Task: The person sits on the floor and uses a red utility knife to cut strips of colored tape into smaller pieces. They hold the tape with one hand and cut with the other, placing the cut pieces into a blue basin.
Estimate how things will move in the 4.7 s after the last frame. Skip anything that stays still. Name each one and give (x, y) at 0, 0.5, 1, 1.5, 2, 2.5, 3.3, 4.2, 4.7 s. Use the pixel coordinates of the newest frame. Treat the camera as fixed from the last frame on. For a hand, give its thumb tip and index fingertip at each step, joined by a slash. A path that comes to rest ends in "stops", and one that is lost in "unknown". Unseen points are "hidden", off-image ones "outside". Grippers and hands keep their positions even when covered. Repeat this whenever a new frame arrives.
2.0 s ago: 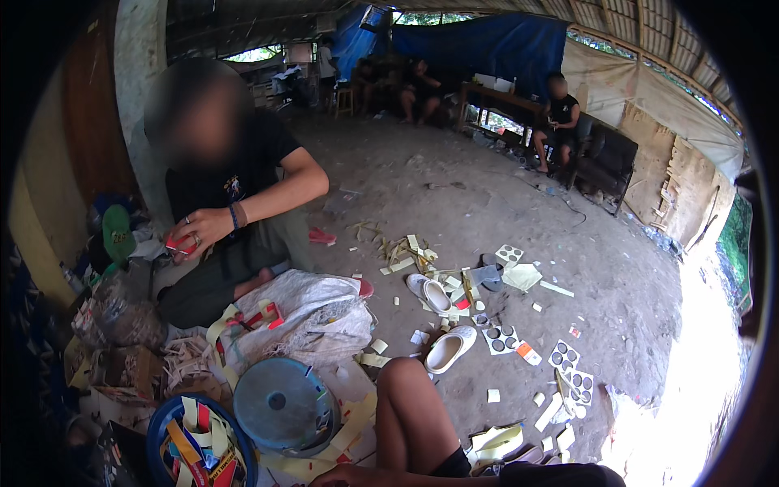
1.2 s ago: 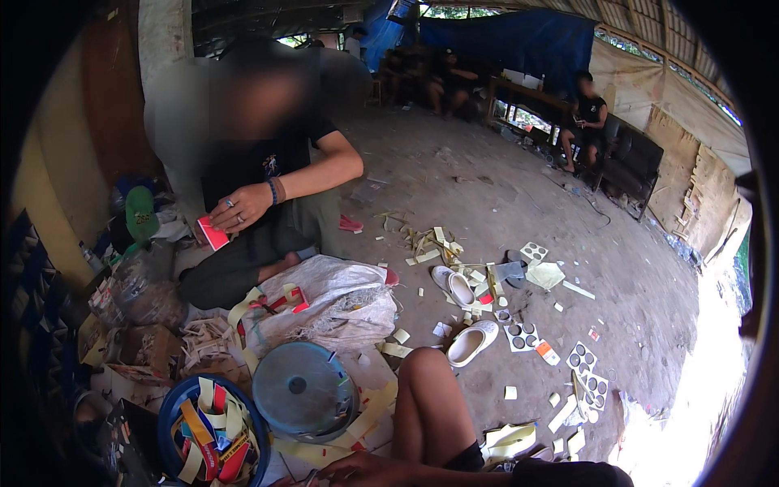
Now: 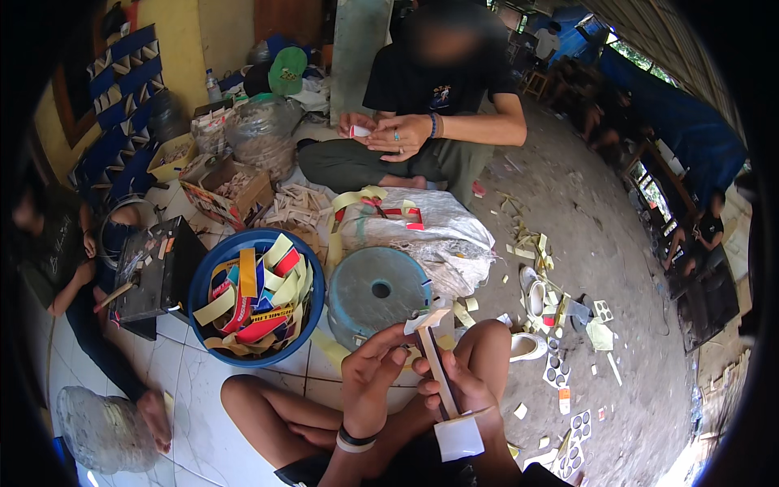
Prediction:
small wooden frame with black BISMILLAH sticker: (438, 371) (406, 405) (400, 404) (388, 410) (383, 401) (374, 396) (367, 402) (303, 398) (289, 388)
left hand: (402, 353)/(406, 326) (391, 377)/(389, 362) (387, 409)/(384, 398) (375, 407)/(378, 391) (384, 409)/(388, 379) (401, 438)/(370, 373) (296, 381)/(290, 365) (311, 392)/(307, 382) (297, 388)/(301, 382)
right hand: (454, 355)/(418, 347) (411, 392)/(385, 388) (406, 406)/(372, 420) (391, 412)/(366, 422) (387, 408)/(380, 420) (380, 408)/(385, 418) (359, 374)/(341, 379) (343, 402)/(348, 413) (356, 220)/(352, 215)

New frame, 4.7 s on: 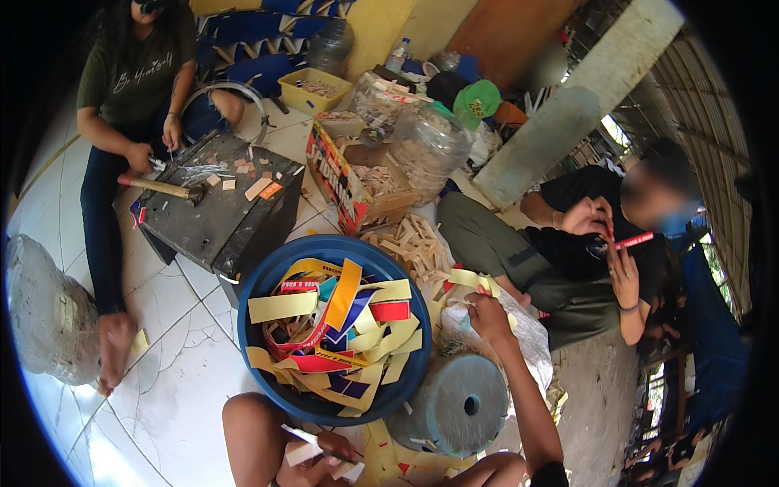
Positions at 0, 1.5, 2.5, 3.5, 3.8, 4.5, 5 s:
small wooden frame with black BISMILLAH sticker: (323, 453) (309, 425) outside outside outside outside outside
red utility knife: hidden (556, 327) outside outside outside outside outside
left hand: (335, 460)/(340, 453) (325, 443)/(332, 432) outside outside outside outside outside
right hand: (471, 308)/(469, 301) (606, 340)/(590, 321) outside outside outside outside outside

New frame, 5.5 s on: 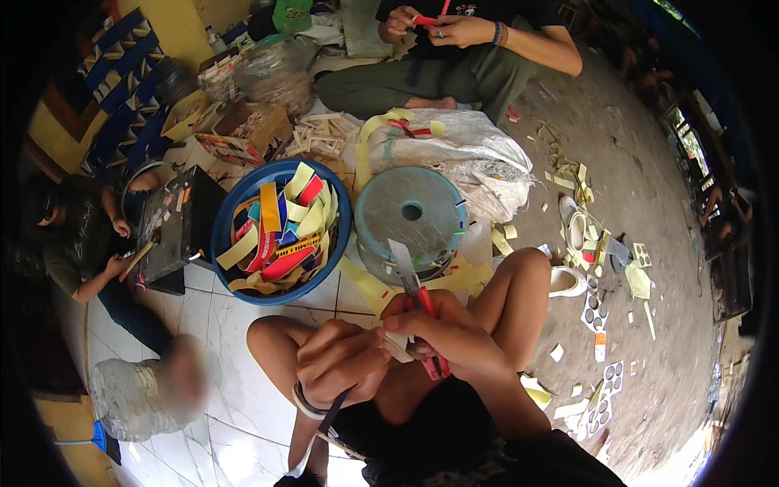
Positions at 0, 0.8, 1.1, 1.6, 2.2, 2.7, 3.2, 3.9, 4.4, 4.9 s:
small wooden frame with black BISMILLAH sticker: (338, 402) (332, 364) (361, 368) (355, 376) (354, 374) (341, 380) (364, 393) (421, 363) (358, 396) (320, 365)
red utility knife: (422, 312) (425, 315) (429, 315) (429, 329) (433, 335) (422, 349) (432, 354) (437, 327) (428, 351) (397, 347)
left hand: (378, 344)/(381, 347) (384, 346)/(362, 323) (401, 353)/(363, 320) (399, 353)/(367, 329) (402, 356)/(368, 332) (390, 358)/(351, 335) (384, 379)/(332, 318) (402, 361)/(355, 317) (371, 361)/(359, 346) (349, 340)/(328, 327)
right hand: (388, 323)/(386, 327) (383, 342)/(388, 322) (388, 331)/(399, 325) (390, 337)/(384, 314) (388, 334)/(384, 315) (384, 347)/(377, 331) (392, 353)/(382, 336) (396, 341)/(389, 330) (390, 351)/(379, 340) (392, 361)/(396, 324)

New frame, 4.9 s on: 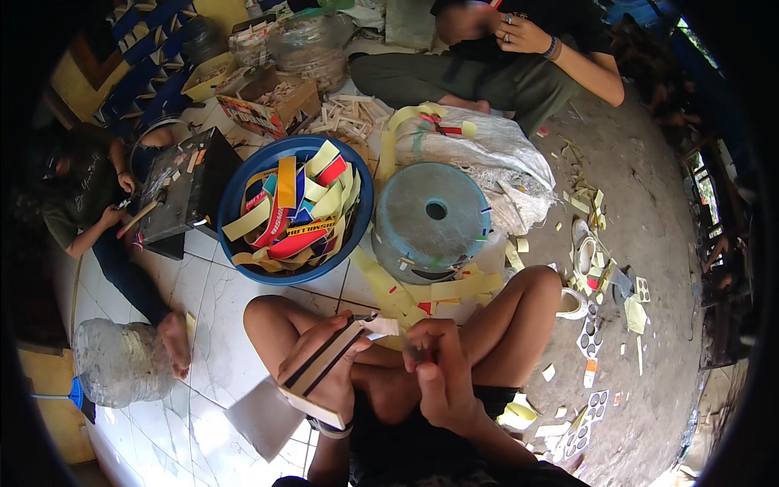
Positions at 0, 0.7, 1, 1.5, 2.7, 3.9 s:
small wooden frame with black BISMILLAH sticker: (326, 359) (357, 375) (364, 383) (365, 380) (375, 382) (389, 376)
red utility knife: (414, 352) (391, 347) (391, 347) (394, 348) (399, 348) (423, 345)
left hand: (362, 337)/(340, 320) (365, 346)/(353, 321) (367, 349)/(352, 328) (362, 348)/(351, 330) (367, 351)/(361, 336) (406, 342)/(382, 335)
right hand: (408, 367)/(414, 328) (395, 355)/(404, 321) (394, 358)/(403, 323) (396, 354)/(407, 325) (400, 355)/(417, 325) (426, 349)/(418, 316)

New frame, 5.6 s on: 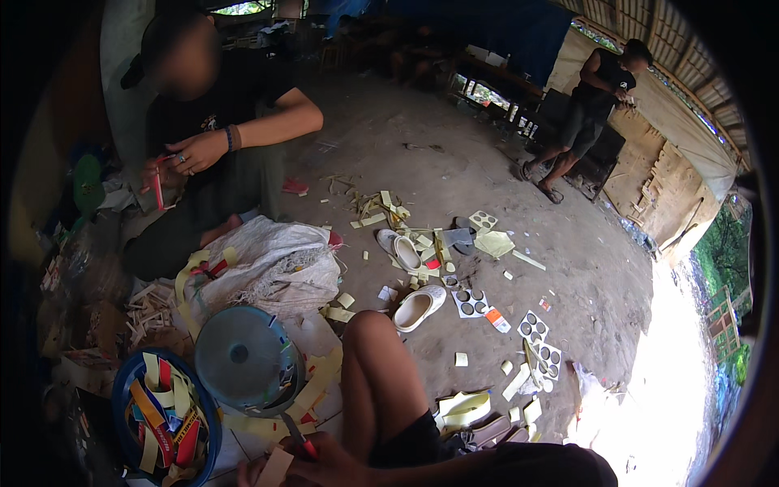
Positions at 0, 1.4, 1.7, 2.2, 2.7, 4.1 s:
small wooden frame with black BISMILLAH sticker: (275, 466) outside outside outside outside outside
red utility knife: (301, 440) (300, 458) (291, 464) (289, 465) (285, 467) (309, 450)
left hand: (273, 470)/(242, 461) (286, 468)/(264, 465) (287, 470)/(269, 468) (286, 479)/(274, 480) (283, 478)/(268, 479) (280, 473)/(262, 476)
right hand: (274, 456)/(277, 466) (299, 468)/(290, 449) (299, 476)/(289, 461) (293, 478)/(299, 469) (288, 476)/(300, 468) (296, 465)/(300, 452)

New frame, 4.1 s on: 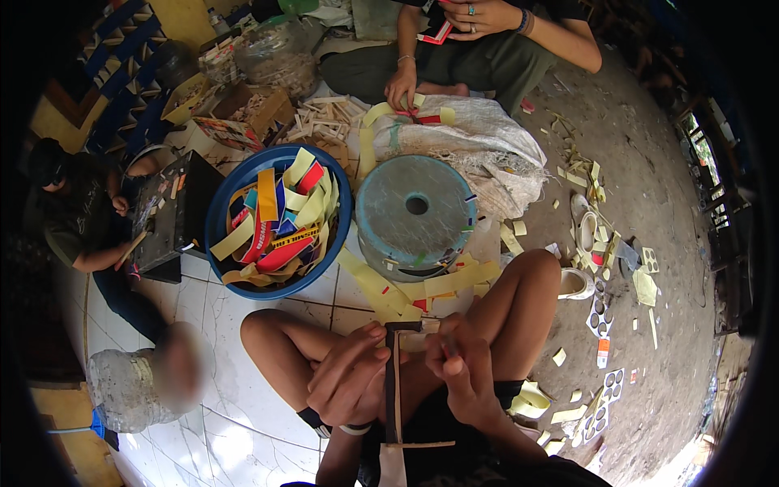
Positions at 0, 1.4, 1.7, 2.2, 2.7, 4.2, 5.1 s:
small wooden frame with black BISMILLAH sticker: (393, 387) (393, 372) (385, 357) (399, 380) (409, 380) (413, 404) (432, 409)
red utility knife: (448, 349) (465, 350) (452, 342) (461, 342) (467, 344) (477, 356) (478, 347)
left hand: (395, 352)/(379, 346) (410, 361)/(394, 343) (402, 352)/(388, 329) (410, 357)/(397, 341) (413, 354)/(407, 343) (410, 369)/(404, 363) (419, 367)/(410, 368)
right hand: (426, 356)/(431, 343) (430, 349)/(426, 339) (427, 347)/(419, 333) (434, 350)/(425, 333) (433, 339)/(432, 327) (431, 372)/(430, 337) (428, 360)/(431, 343)

